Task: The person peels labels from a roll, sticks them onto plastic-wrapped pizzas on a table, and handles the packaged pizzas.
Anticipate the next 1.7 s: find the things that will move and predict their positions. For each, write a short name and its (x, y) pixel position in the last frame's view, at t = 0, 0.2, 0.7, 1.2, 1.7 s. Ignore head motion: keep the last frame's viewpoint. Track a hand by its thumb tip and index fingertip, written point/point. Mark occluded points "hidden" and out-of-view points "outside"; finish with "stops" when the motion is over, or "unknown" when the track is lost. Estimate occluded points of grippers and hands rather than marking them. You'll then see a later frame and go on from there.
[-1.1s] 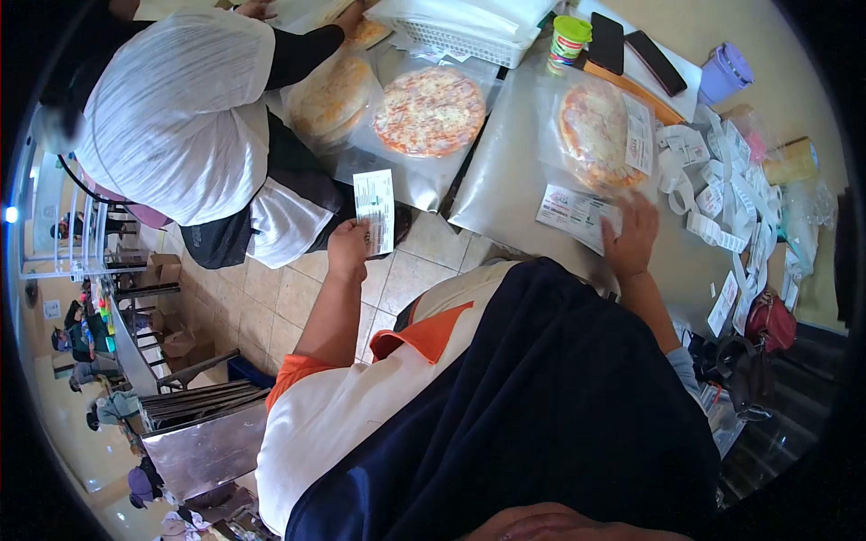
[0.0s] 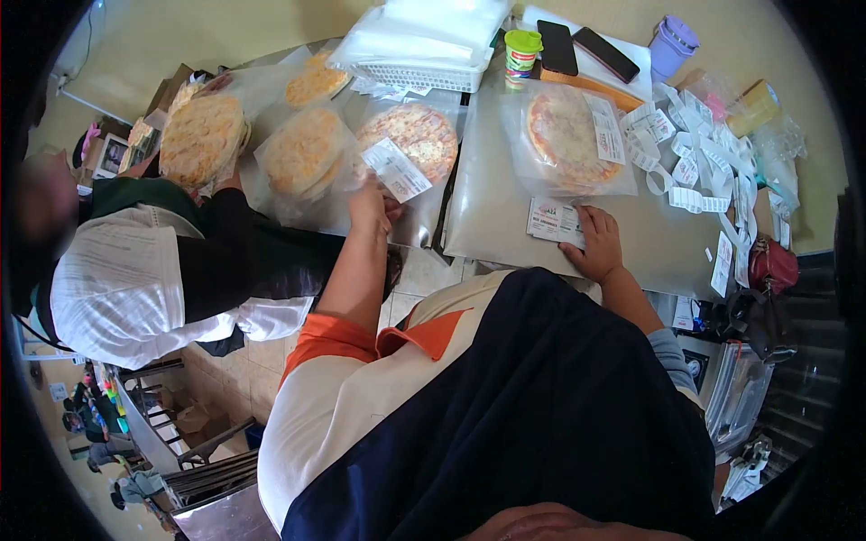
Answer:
white printed label: (396, 169) (404, 166) (403, 178) (581, 117) (584, 138)
plastic-wrapped pizza with cheese and red sauce: (409, 145) (406, 147) (410, 171) (618, 144) (620, 147)
left hand: (374, 175)/(389, 184) (388, 174)/(395, 176) (375, 159)/(382, 163) (550, 4)/(558, 18) (556, 120)/(542, 108)

